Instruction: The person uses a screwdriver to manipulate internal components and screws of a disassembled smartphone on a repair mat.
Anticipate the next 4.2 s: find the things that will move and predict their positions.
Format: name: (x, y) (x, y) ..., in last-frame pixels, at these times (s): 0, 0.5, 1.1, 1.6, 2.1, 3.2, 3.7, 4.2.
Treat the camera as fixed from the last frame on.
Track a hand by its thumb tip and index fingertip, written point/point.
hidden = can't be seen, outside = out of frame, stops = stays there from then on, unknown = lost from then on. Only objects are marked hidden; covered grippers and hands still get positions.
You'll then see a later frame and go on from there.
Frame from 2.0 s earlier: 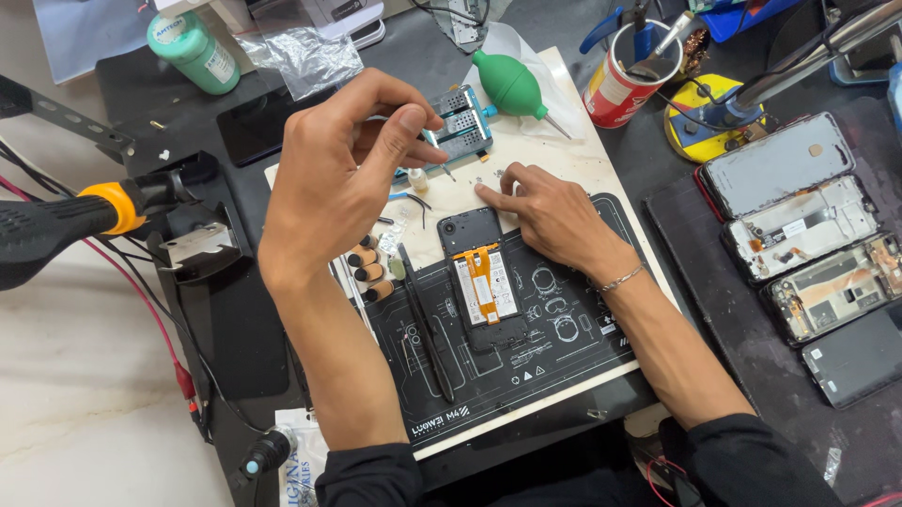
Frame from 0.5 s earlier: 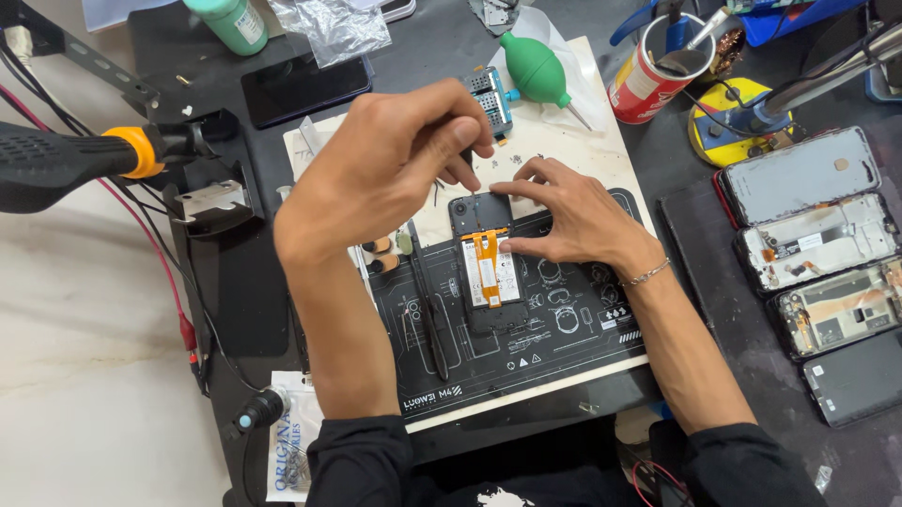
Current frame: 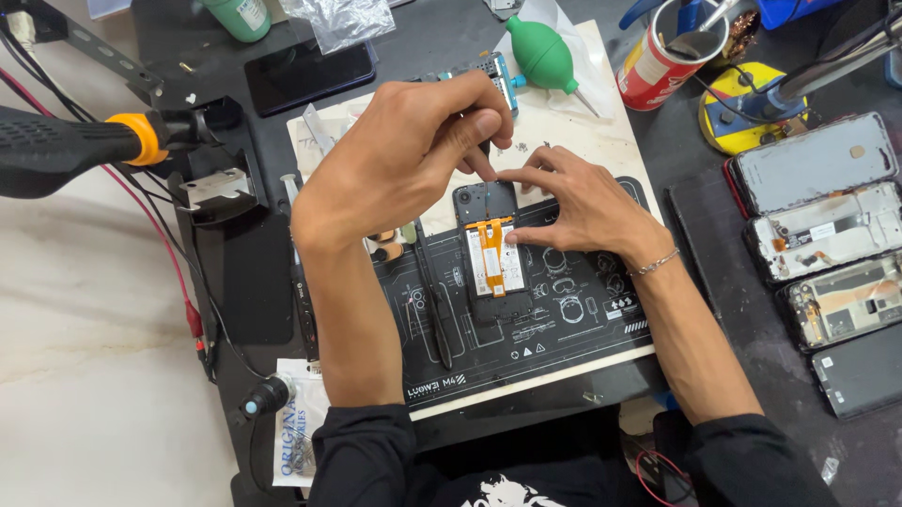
black precision screwdriver with blue cap: (485, 146) (504, 165) (498, 170) (501, 161) (493, 167) (488, 163) (494, 158) (501, 170)
left hand: (496, 120)/(496, 127) (519, 136)/(515, 150) (512, 159)/(515, 158) (527, 163)/(516, 146) (500, 149)/(516, 152) (491, 142)/(499, 143) (501, 151)/(502, 140) (503, 165)/(495, 150)
right hand: (510, 240)/(499, 175) (512, 244)/(503, 179) (510, 240)/(506, 177) (508, 243)/(504, 176) (509, 244)/(501, 175) (511, 245)/(515, 184) (514, 244)/(508, 166) (512, 244)/(518, 176)

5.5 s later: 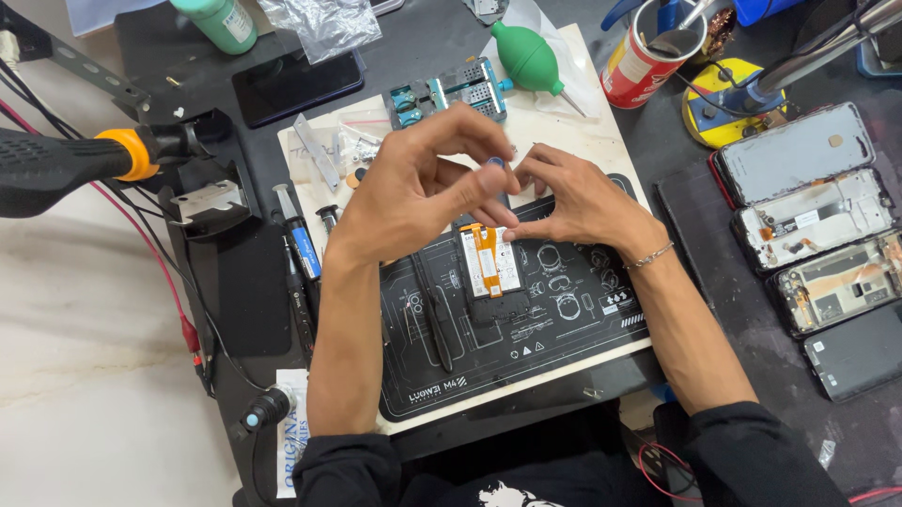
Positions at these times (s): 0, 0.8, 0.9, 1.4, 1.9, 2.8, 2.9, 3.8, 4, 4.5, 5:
black precision screwdriver with blue cap: (499, 177) (495, 188) (493, 185) (495, 190) (495, 195) (490, 191) (488, 188) (479, 169) (469, 163) (450, 125) (448, 122)
left hand: (498, 173)/(505, 160) (497, 177)/(493, 174) (480, 158)/(498, 168) (490, 170)/(506, 181) (492, 186)/(494, 182) (491, 186)/(484, 181) (483, 174)/(498, 176) (474, 162)/(495, 157) (463, 154)/(478, 152) (416, 103)/(448, 109) (417, 102)/(446, 107)
right hand: (507, 238)/(512, 177) (510, 233)/(511, 175) (509, 233)/(512, 173) (508, 234)/(512, 177) (512, 236)/(517, 184) (513, 237)/(515, 186) (511, 238)/(514, 185) (510, 241)/(513, 184) (509, 242)/(513, 188) (507, 182)/(508, 156) (492, 163)/(492, 144)

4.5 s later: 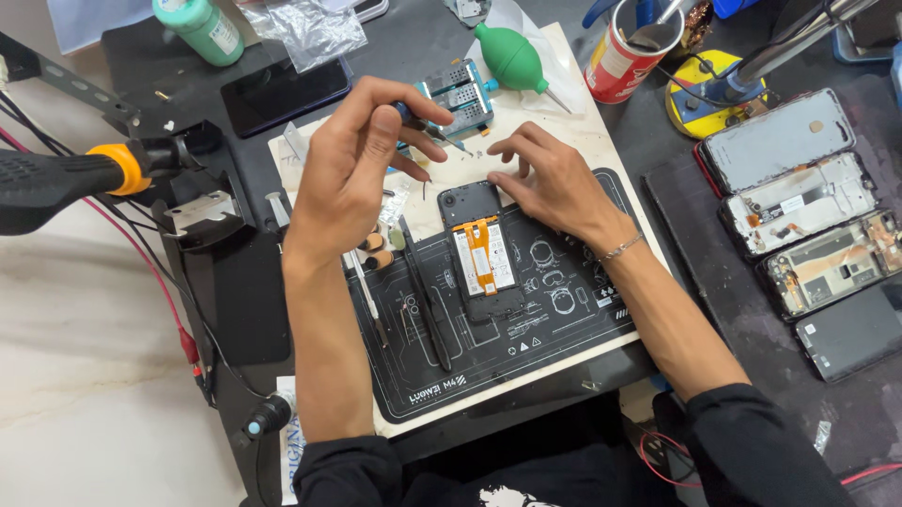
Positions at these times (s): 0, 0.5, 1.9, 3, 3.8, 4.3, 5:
black precision screwdriver with blue cap: (427, 128) (425, 126) (415, 131) (453, 149) (473, 158) (492, 179) (478, 161)
left hand: (391, 109)/(425, 113) (392, 107)/(424, 111) (383, 105)/(415, 113) (435, 116)/(460, 128) (461, 129)/(488, 135) (496, 156)/(519, 148) (499, 168)/(495, 144)
right hand: (493, 181)/(492, 155) (477, 163)/(476, 144) (492, 164)/(482, 152) (497, 235)/(478, 182) (498, 236)/(481, 183) (499, 240)/(511, 201) (499, 241)/(504, 198)

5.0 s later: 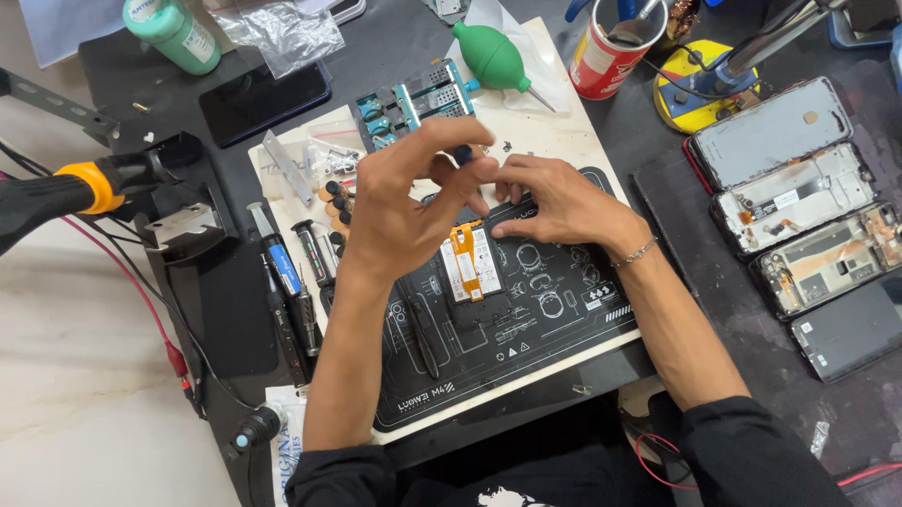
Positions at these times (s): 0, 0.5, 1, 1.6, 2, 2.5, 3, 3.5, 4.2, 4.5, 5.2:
black precision screwdriver with blue cap: (467, 163) (477, 178) (485, 179) (487, 175) (489, 174) (484, 180) (486, 178) (483, 180) (483, 174) (483, 173) (460, 175)
left hand: (487, 169)/(482, 145) (492, 175)/(494, 161) (491, 184)/(485, 166) (488, 163)/(509, 162) (495, 166)/(509, 159) (487, 186)/(481, 171) (488, 171)/(498, 166) (473, 168)/(493, 178) (482, 172)/(483, 159) (483, 171)/(491, 162) (474, 175)/(458, 153)
right hand: (493, 240)/(497, 196) (495, 239)/(488, 183) (497, 239)/(485, 170) (494, 240)/(508, 202) (495, 240)/(506, 200) (497, 231)/(507, 197) (500, 231)/(515, 198) (499, 232)/(500, 194) (499, 234)/(504, 194) (494, 238)/(498, 193) (496, 239)/(480, 184)

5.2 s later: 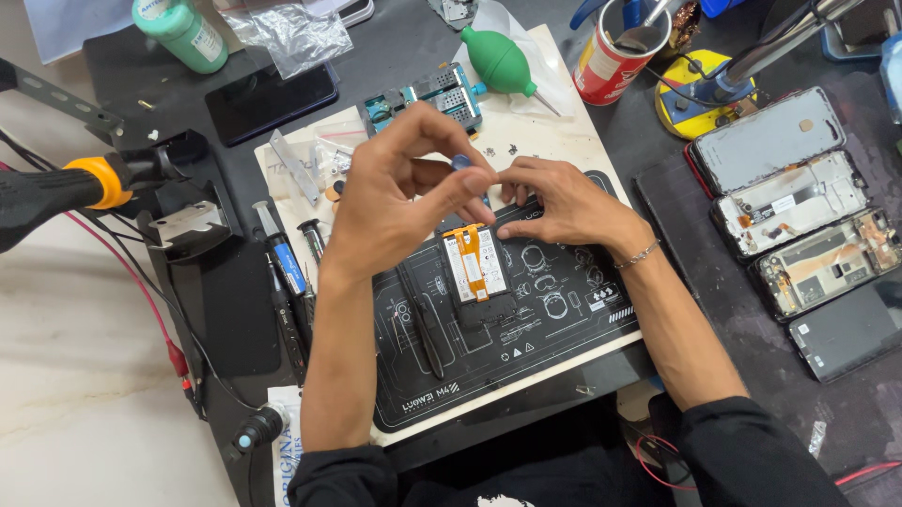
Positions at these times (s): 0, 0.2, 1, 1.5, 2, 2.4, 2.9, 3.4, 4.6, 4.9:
black precision screwdriver with blue cap: (468, 175) (442, 166) (429, 126) (434, 142) (425, 136) (431, 141) (438, 143) (401, 120) (398, 121) (384, 119)
left hand: (482, 174)/(467, 153) (445, 154)/(430, 137) (408, 107)/(417, 104) (414, 110)/(427, 117) (385, 96)/(406, 102) (398, 100)/(423, 111) (405, 101)/(429, 114) (357, 88)/(384, 94) (354, 93)/(380, 96) (347, 92)/(372, 96)
right hand: (500, 240)/(485, 186) (499, 236)/(481, 182) (472, 167)/(470, 150) (487, 164)/(481, 153) (485, 171)/(479, 162) (494, 194)/(485, 180) (495, 190)/(486, 177) (479, 169)/(477, 150) (465, 161)/(467, 153) (467, 159)/(464, 149)

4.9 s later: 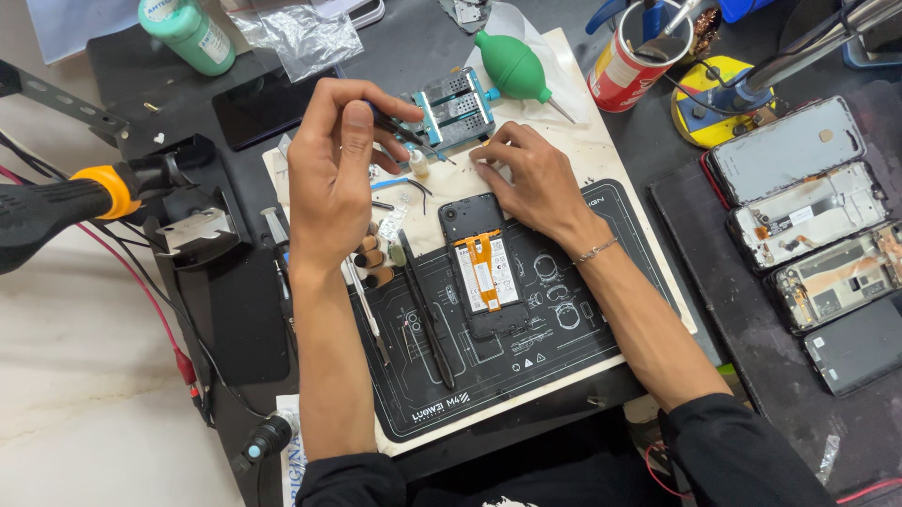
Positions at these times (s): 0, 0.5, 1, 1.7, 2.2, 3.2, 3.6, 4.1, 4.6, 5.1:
black precision screwdriver with blue cap: (400, 131) (394, 127) (392, 125) (395, 126) (396, 127) (393, 130) (392, 155) (402, 194) (420, 290) (438, 290)
left hand: (364, 104)/(388, 107) (352, 99)/(378, 108) (349, 99)/(375, 106) (354, 99)/(379, 106) (358, 98)/(382, 105) (352, 101)/(379, 106) (363, 109)/(384, 115) (427, 166)/(428, 167) (459, 341)/(454, 319) (477, 360)/(471, 344)
right hand: (479, 168)/(475, 159) (511, 179)/(467, 170) (508, 173)/(487, 164) (520, 187)/(492, 183) (523, 189)/(478, 172) (515, 196)/(484, 181) (496, 228)/(485, 189) stops

